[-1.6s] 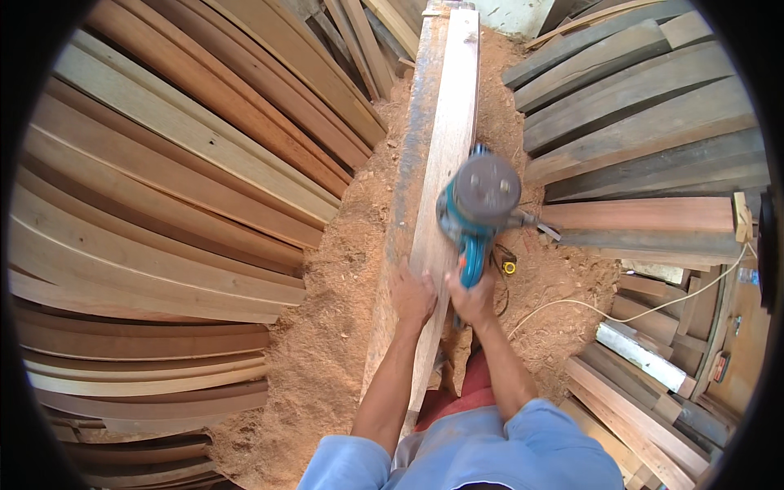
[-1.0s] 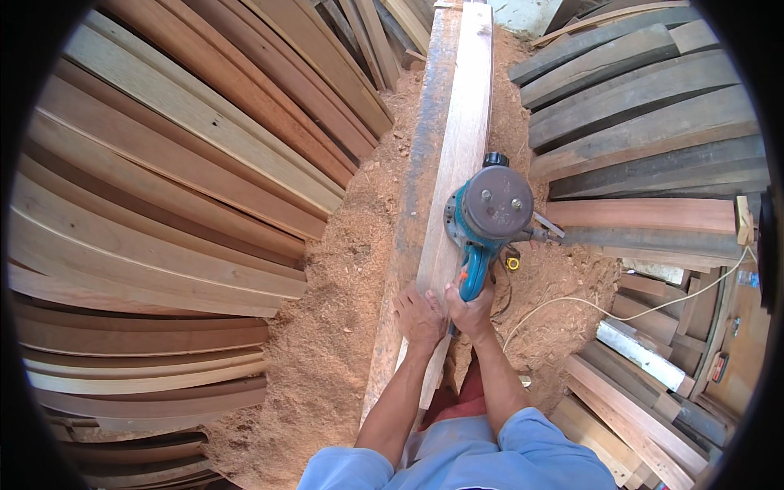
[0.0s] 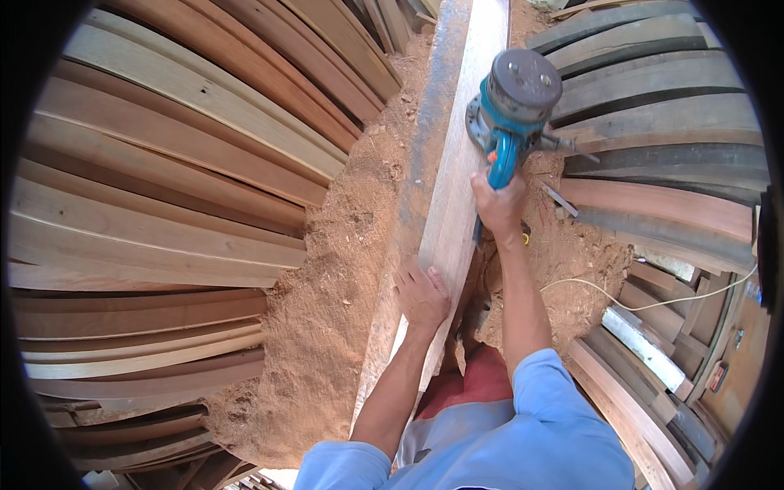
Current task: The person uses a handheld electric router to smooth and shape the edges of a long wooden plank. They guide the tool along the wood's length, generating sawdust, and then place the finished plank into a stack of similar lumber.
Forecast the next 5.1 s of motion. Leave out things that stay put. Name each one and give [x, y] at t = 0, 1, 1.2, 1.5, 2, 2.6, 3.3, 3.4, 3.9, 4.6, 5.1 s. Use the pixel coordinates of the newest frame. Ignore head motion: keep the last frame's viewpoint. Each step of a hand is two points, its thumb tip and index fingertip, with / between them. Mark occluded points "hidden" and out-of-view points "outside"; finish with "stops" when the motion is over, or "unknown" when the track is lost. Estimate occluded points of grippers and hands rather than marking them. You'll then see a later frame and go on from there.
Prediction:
teal and gray electric router: [514, 107] [501, 191] [482, 270] [480, 272] [493, 243] [501, 199] [524, 113] [511, 146] [459, 346] [472, 314] [482, 276]
long pale wooden plank: [459, 184] [446, 200] [454, 187] [456, 193] [456, 190] [450, 209] [458, 223] [451, 229] [455, 211] [457, 212] [449, 218]
left hand: [433, 270]/[412, 257] [428, 262]/[410, 253] [417, 300]/[403, 289] [417, 318]/[405, 312] [417, 320]/[406, 312] [417, 322]/[404, 313] [416, 320]/[405, 311] [414, 319]/[403, 308] [398, 331]/[398, 312] stops
right hand: [480, 173]/[489, 157] [466, 266]/[477, 248] [441, 337]/[455, 323] [430, 337]/[444, 326] [443, 309]/[456, 297] [456, 269]/[470, 252] [484, 172]/[497, 150] [477, 207]/[488, 185] [417, 395]/[429, 387] [423, 366]/[433, 362] [434, 334]/[448, 318]

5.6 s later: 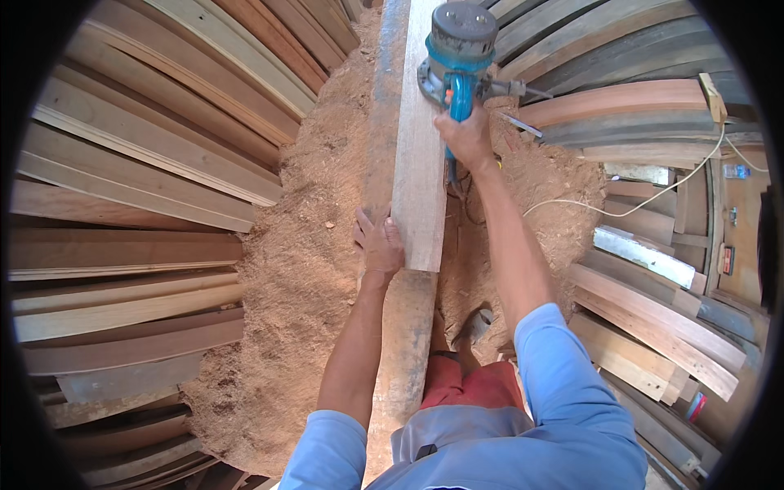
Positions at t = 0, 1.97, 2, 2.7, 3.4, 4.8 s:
teal and gray electric router: [459, 58] [456, 116] [457, 124] [444, 274] [457, 84] [458, 209]
right hand: [436, 115]/[447, 99] [433, 191]/[443, 166] [432, 204]/[442, 178] [408, 348]/[418, 333] [431, 152]/[443, 134] [418, 291]/[428, 280]

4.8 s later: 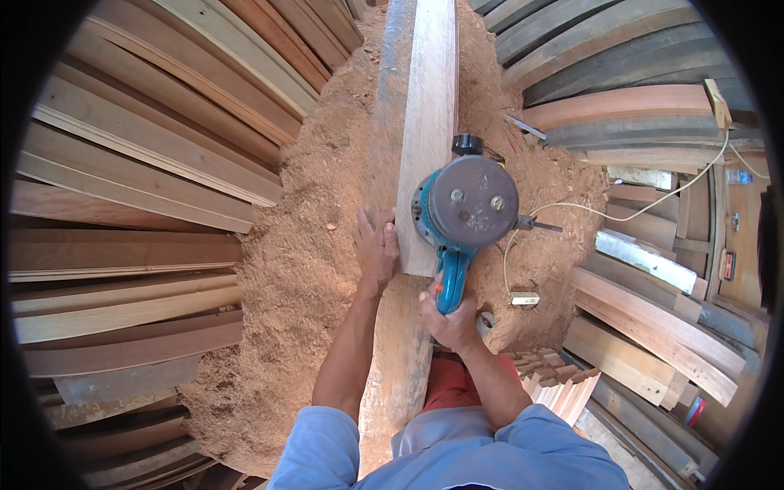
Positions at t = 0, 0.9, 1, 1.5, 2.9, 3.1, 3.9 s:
teal and gray electric router: [467, 213] outside outside outside outside outside [483, 3]
long pale wooden plank: [430, 110] [420, 92] [423, 93] [429, 76] [433, 2] [430, 4] [427, 7]
left hand: [390, 226]/[392, 211] [417, 118]/[397, 129] [415, 120]/[397, 131] [420, 125]/[397, 127] [424, 19]/[409, 24] [421, 20]/[406, 25] [427, 5]/[397, 11]
right hand: [424, 297]/[434, 286] [443, 73]/[449, 58] [444, 55]/[449, 41] [447, 5]/outside outside outside [482, 63]/[481, 63]

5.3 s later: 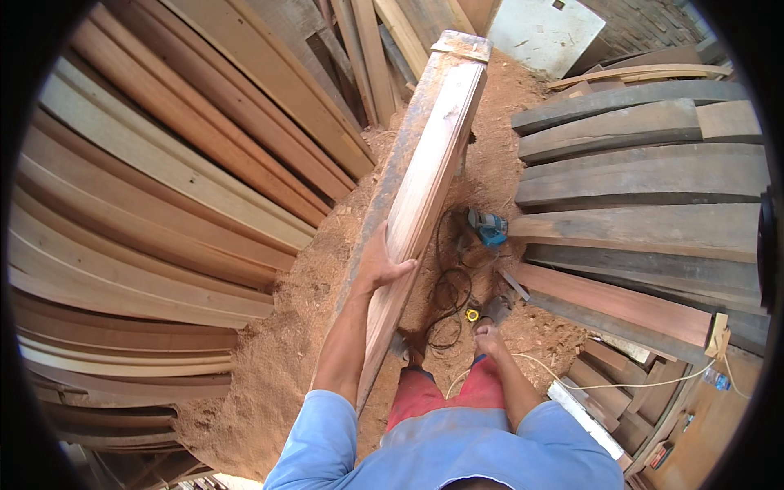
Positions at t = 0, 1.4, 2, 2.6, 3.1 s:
long pale wooden plank: [410, 227] [372, 326] [372, 328] [375, 315] [361, 327]
left hand: [410, 263]/[382, 220] [377, 295]/[362, 278] [376, 290]/[361, 276] [333, 402]/[324, 416] [325, 377]/[340, 380]
right hand: [477, 335]/[477, 333] [389, 208]/[392, 197] [391, 204]/[395, 196] [366, 235]/[369, 229] [374, 238]/[381, 233]

